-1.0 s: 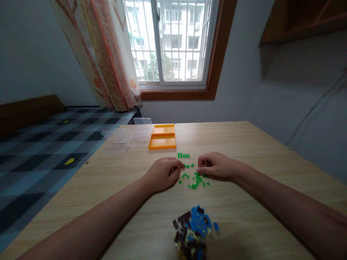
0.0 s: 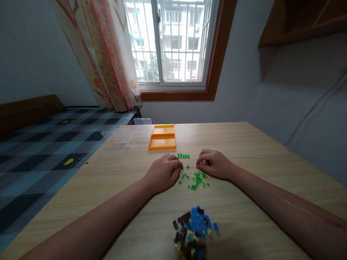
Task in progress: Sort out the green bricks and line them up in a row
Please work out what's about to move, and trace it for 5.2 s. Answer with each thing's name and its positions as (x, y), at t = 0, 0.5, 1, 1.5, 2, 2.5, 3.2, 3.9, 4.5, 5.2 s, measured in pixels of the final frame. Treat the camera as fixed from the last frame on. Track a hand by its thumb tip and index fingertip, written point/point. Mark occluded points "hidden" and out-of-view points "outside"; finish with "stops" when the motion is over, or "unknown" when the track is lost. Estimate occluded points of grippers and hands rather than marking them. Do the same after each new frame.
small green brick: (194, 164) (195, 162) (197, 159) (192, 157) stops
right hand: (198, 166)/(198, 167) (200, 162)/(198, 164) (200, 160)/(196, 161) (196, 158)/(192, 158) stops

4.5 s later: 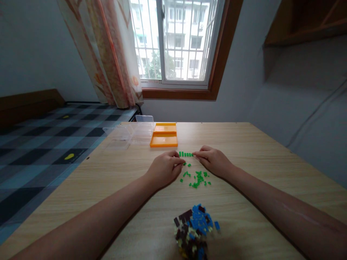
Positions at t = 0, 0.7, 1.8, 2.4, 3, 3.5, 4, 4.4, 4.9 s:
small green brick: (189, 165) (189, 165) (198, 159) (196, 155) stops

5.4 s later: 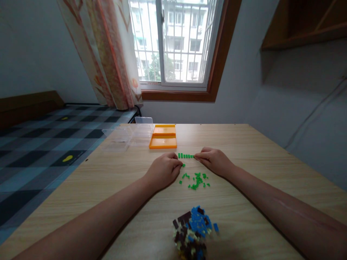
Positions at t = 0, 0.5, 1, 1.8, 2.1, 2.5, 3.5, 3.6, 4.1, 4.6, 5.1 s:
small green brick: (184, 165) (184, 165) (186, 166) (190, 166) (193, 164) (196, 157) stops
right hand: (197, 158)/(194, 159) (197, 159)/(194, 159) (197, 161)/(192, 161) (196, 167)/(189, 167) (198, 165)/(193, 166) (200, 158)/(194, 158) stops

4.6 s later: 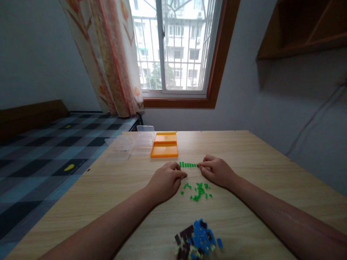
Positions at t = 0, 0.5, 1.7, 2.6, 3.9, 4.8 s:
narrow green brick: (185, 187) (185, 187) (185, 186) hidden (186, 177) (186, 177)
left hand: (180, 178)/(188, 177) (181, 177)/(188, 177) (178, 182)/(188, 187) (185, 193)/(196, 200) (176, 188)/(180, 198) (178, 184)/(191, 187)
right hand: (202, 168)/(197, 169) (202, 168)/(197, 168) (203, 171)/(200, 179) (203, 175)/(207, 179) (204, 175)/(203, 178) (205, 183)/(202, 183)

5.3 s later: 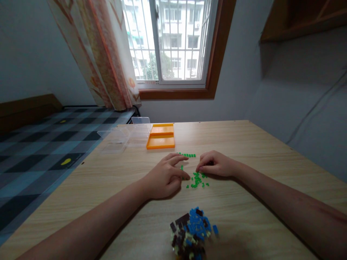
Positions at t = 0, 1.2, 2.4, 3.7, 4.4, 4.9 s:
left hand: (177, 180)/(192, 181) (184, 184)/(194, 184) (187, 182)/(197, 176) (183, 172)/(191, 175) (176, 168)/(186, 169) (171, 165)/(179, 163)
right hand: (199, 171)/(197, 173) (203, 175)/(200, 177) (200, 171)/(197, 173) (202, 166)/(200, 170) (198, 159)/(195, 163) (197, 163)/(189, 163)

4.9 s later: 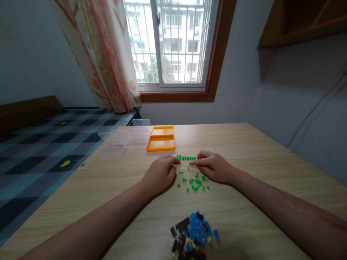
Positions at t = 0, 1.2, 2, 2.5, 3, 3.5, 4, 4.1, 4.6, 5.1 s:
narrow green brick: (189, 168) hidden (201, 163) (198, 159) (197, 158) (197, 158) (197, 158) (197, 158) hidden hidden
left hand: (172, 167)/(179, 166) (174, 168)/(181, 159) (174, 167)/(182, 161) (175, 168)/(182, 162) (175, 168)/(183, 162) (175, 168)/(183, 163) (175, 168)/(182, 164) (174, 168)/(182, 165) (177, 171)/(185, 173) (177, 170)/(184, 175)
right hand: (198, 166)/(189, 165) (203, 169)/(200, 171) (205, 162)/(202, 166) (201, 160)/(199, 164) (200, 158)/(197, 162) (200, 159)/(197, 162) (200, 158)/(197, 161) (200, 157)/(197, 160) (197, 165)/(189, 166) (194, 173)/(190, 176)

